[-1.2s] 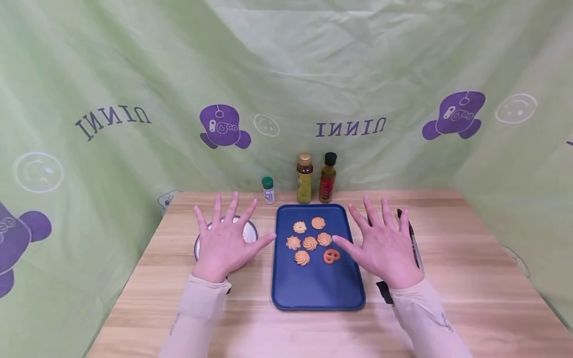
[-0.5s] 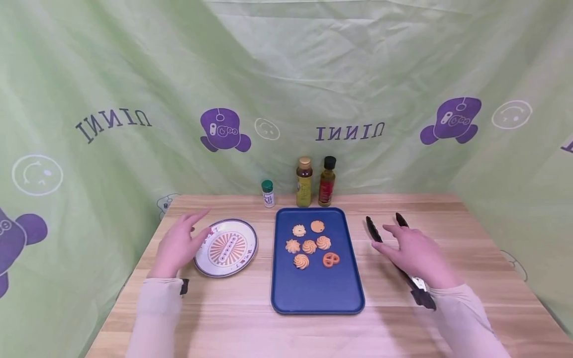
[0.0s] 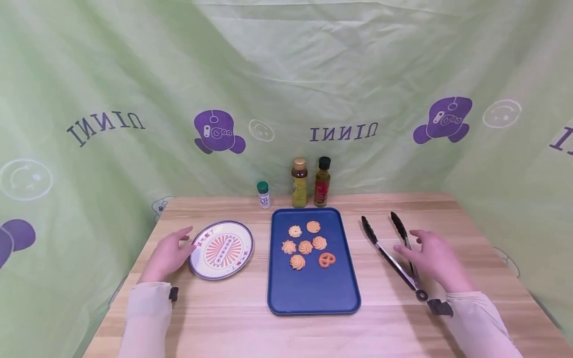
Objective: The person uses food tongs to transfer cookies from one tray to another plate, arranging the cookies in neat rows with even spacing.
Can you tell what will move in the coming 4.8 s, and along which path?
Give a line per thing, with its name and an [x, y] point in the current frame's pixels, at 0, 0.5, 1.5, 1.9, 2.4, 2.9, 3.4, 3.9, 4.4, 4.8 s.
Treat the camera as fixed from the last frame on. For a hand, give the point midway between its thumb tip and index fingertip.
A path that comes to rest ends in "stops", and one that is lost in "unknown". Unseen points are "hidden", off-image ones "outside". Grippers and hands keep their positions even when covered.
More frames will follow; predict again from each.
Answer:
black-tipped metal tongs: [396, 257] [395, 256] [395, 253] [398, 250] [389, 246] [356, 243] [338, 241] [329, 241] stops
left hand: [191, 238] [193, 248] stops
right hand: [406, 239] [404, 252] [401, 262] [407, 248] [394, 247] [361, 245] [343, 244] [336, 243] stops

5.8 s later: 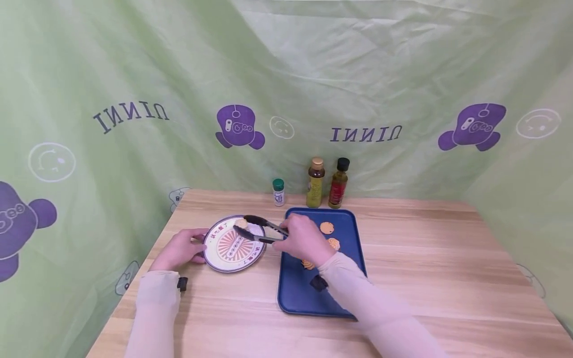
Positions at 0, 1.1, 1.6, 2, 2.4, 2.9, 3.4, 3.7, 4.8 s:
black-tipped metal tongs: [276, 235] [254, 242] [257, 241] [296, 244] [345, 246] [366, 246] [364, 246] [361, 245] [357, 241]
pale swirl cookie: [241, 224] [224, 231] stops
right hand: [277, 241] [255, 249] [260, 248] [296, 248] [346, 250] [367, 250] [364, 251] stops

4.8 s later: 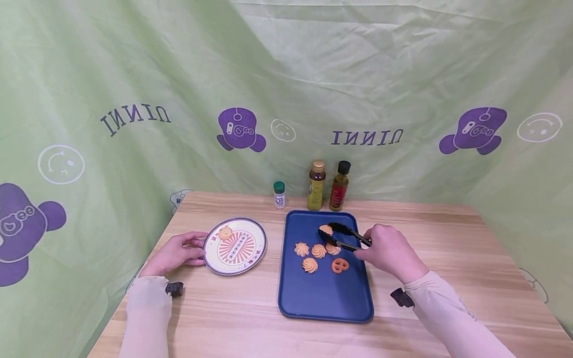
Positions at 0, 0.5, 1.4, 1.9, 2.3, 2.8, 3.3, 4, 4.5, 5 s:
black-tipped metal tongs: [358, 244] [347, 239] [279, 238] [266, 240] [266, 240] [291, 236] [331, 249] [340, 262] stops
round golden cookie: [326, 230] [314, 225] [246, 226] [239, 232] stops
right hand: [361, 252] [349, 246] [279, 246] [270, 251] [270, 250] [290, 241] [332, 252] [343, 266] stops

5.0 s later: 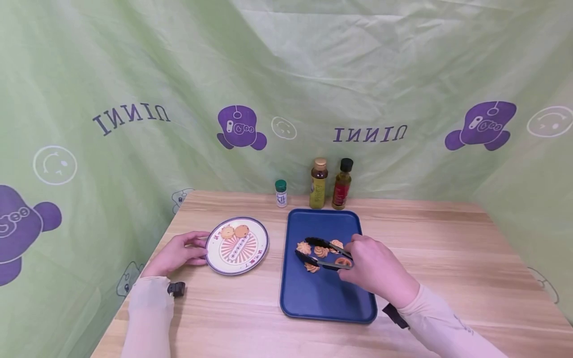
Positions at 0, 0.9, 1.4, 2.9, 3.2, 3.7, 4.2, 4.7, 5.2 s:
black-tipped metal tongs: [341, 261] [321, 250] [263, 254] [305, 267] [337, 268] [364, 273] [368, 272] [367, 269] [345, 262]
star-shaped cookie: [304, 249] [283, 235] [229, 242] [224, 246] stops
golden swirl cookie: [321, 251] [321, 251] [321, 251] [321, 251] [321, 251] [321, 251] [321, 250] [320, 248] [300, 243]
right hand: [345, 270] [323, 255] [264, 261] [305, 270] [336, 271] [365, 277] [366, 277] [365, 272] [343, 266]

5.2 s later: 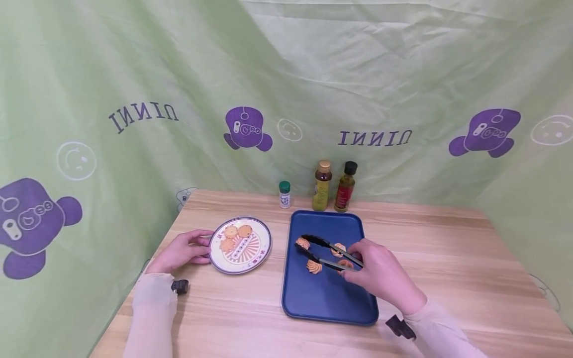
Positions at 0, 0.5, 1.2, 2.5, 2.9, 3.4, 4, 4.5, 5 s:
black-tipped metal tongs: [347, 264] [300, 256] [277, 256] [334, 272] [369, 273] [384, 280] [382, 281] [381, 281] [376, 276]
golden swirl cookie: [303, 244] [258, 238] [241, 243] stops
right hand: [345, 267] [300, 260] [278, 260] [333, 276] [367, 276] [384, 284] [383, 285] [380, 285] [377, 281]

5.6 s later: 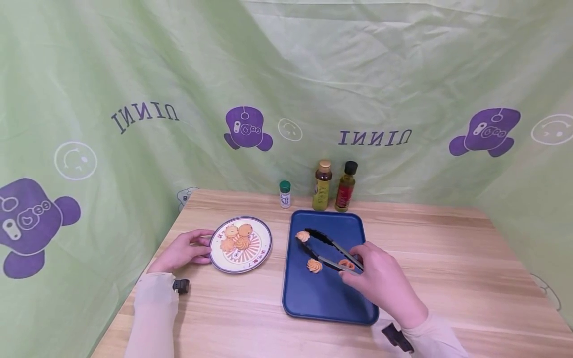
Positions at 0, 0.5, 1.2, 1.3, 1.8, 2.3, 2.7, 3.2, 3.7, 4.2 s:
black-tipped metal tongs: [347, 264] [299, 258] [293, 258] [292, 258] [310, 252] [336, 261] [345, 273] [363, 296] [363, 301] [365, 302]
golden swirl cookie: [303, 236] [261, 238] stops
right hand: [346, 269] [300, 262] [293, 261] [293, 262] [309, 257] [335, 268] [344, 278] [361, 298] [361, 307] [362, 307]

